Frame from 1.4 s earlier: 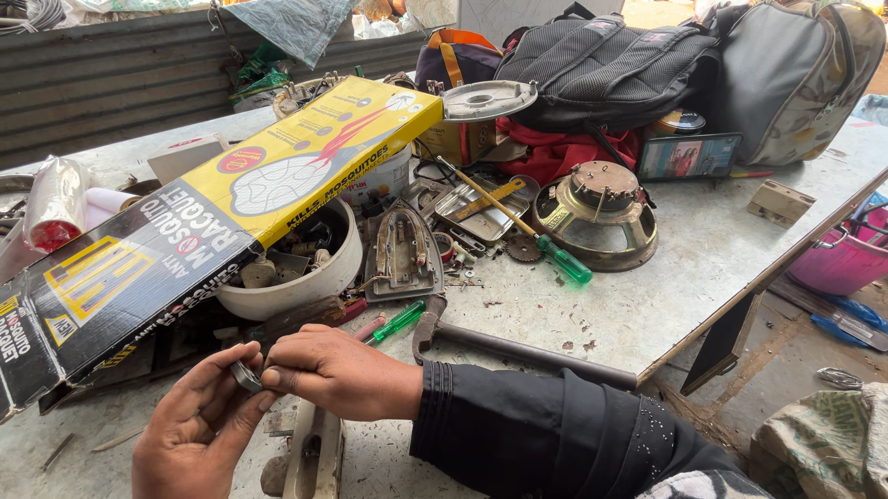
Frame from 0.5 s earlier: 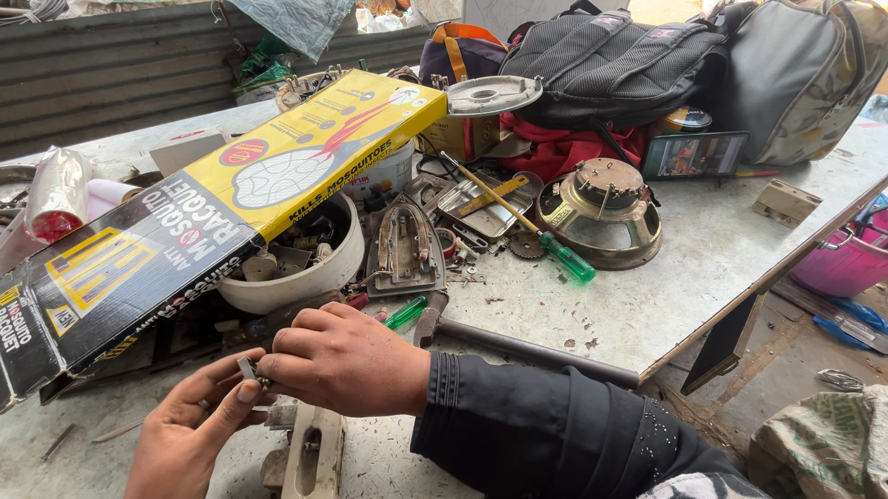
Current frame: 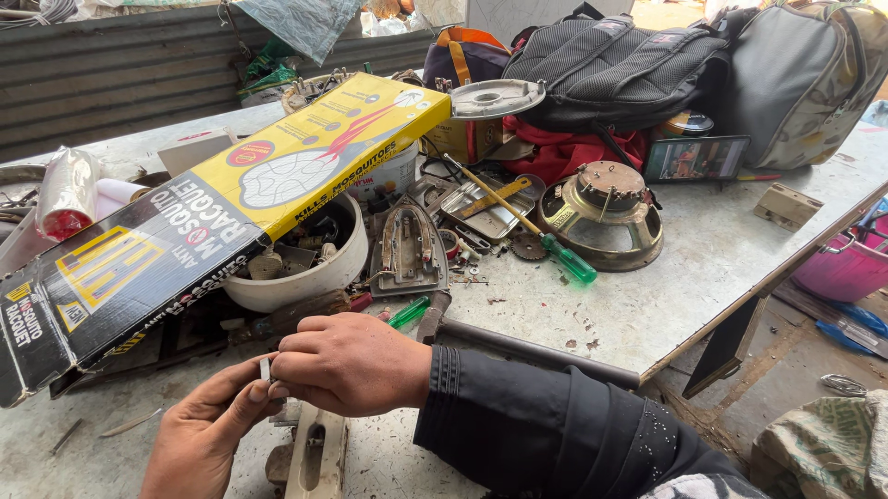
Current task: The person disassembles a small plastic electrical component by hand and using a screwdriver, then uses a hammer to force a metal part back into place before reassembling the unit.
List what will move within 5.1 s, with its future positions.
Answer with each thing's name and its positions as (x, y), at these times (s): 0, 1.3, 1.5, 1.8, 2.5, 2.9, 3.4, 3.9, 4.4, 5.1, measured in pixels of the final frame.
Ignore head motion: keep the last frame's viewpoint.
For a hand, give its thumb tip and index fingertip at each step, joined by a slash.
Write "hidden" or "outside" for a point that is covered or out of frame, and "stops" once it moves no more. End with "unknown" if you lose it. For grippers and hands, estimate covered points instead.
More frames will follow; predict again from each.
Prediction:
small black plastic electrical component: (266, 371) (236, 371) (225, 393) (245, 390) (264, 400) (263, 384) (270, 381) (244, 391) (257, 397) (210, 368)
left hand: (258, 385)/(270, 363) (258, 390)/(254, 346) (245, 408)/(250, 367) (260, 421)/(261, 367) (262, 416)/(257, 369) (277, 419)/(272, 362) (286, 410)/(274, 358) (264, 430)/(240, 362) (272, 406)/(250, 359) (213, 375)/(224, 345)
right hand: (281, 399)/(295, 381) (286, 388)/(281, 362) (268, 412)/(252, 382) (276, 409)/(275, 387) (293, 384)/(296, 413) (279, 404)/(283, 379) (283, 382)/(295, 389) (266, 401)/(278, 402) (316, 345)/(319, 384) (322, 399)/(314, 402)

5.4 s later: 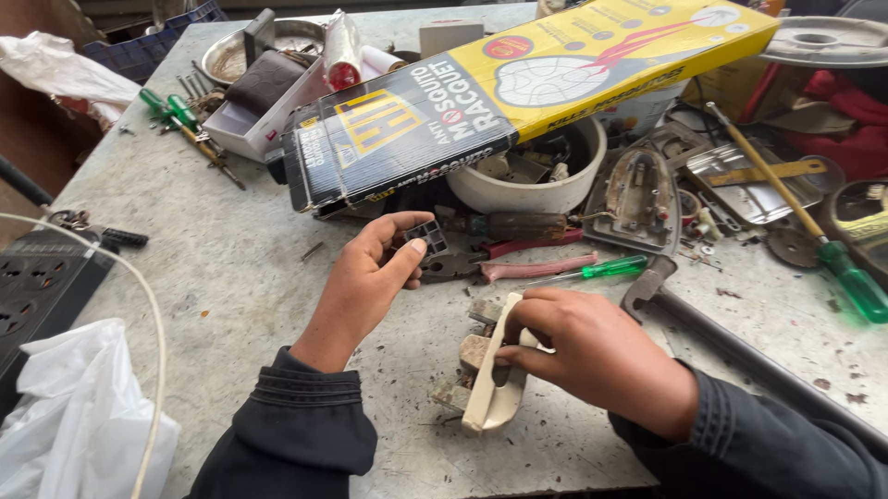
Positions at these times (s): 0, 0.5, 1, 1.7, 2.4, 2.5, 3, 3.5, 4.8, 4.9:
small black plastic electrical component: (423, 238) (370, 250) (350, 245) (324, 237) stops
thin metal screw: hidden (523, 251) (533, 262) (496, 275) (501, 275) (500, 274) (497, 277) hidden hidden hidden
left hand: (419, 243)/(428, 221) (380, 248)/(387, 234) (416, 256)/(413, 223) (486, 288)/(480, 270) (492, 293)/(490, 270) (497, 297)/(492, 271) (488, 286)/(488, 271) (483, 293)/(473, 235) (433, 286)/(437, 266) (440, 288)/(449, 271)
right hand: (502, 363)/(508, 336) (538, 248)/(522, 239) (546, 274)/(519, 233) (513, 281)/(501, 228) (520, 263)/(516, 227) (516, 267)/(514, 228) (513, 285)/(498, 243) (500, 302)/(467, 280) (509, 309)/(482, 290) (497, 313)/(470, 291)

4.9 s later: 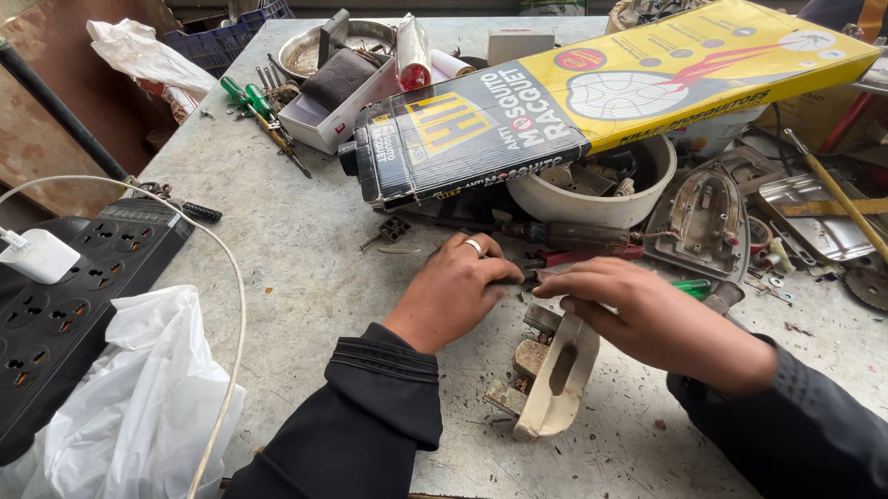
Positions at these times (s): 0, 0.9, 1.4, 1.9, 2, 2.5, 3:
left hand: (505, 288)/(516, 273) (540, 293)/(539, 282) (569, 326)/(562, 304) (576, 358)/(567, 317) (579, 366)/(569, 322) (578, 360)/(574, 324) (577, 356)/(564, 317)
right hand: (569, 319)/(541, 294) (558, 299)/(558, 284) outside outside outside outside outside

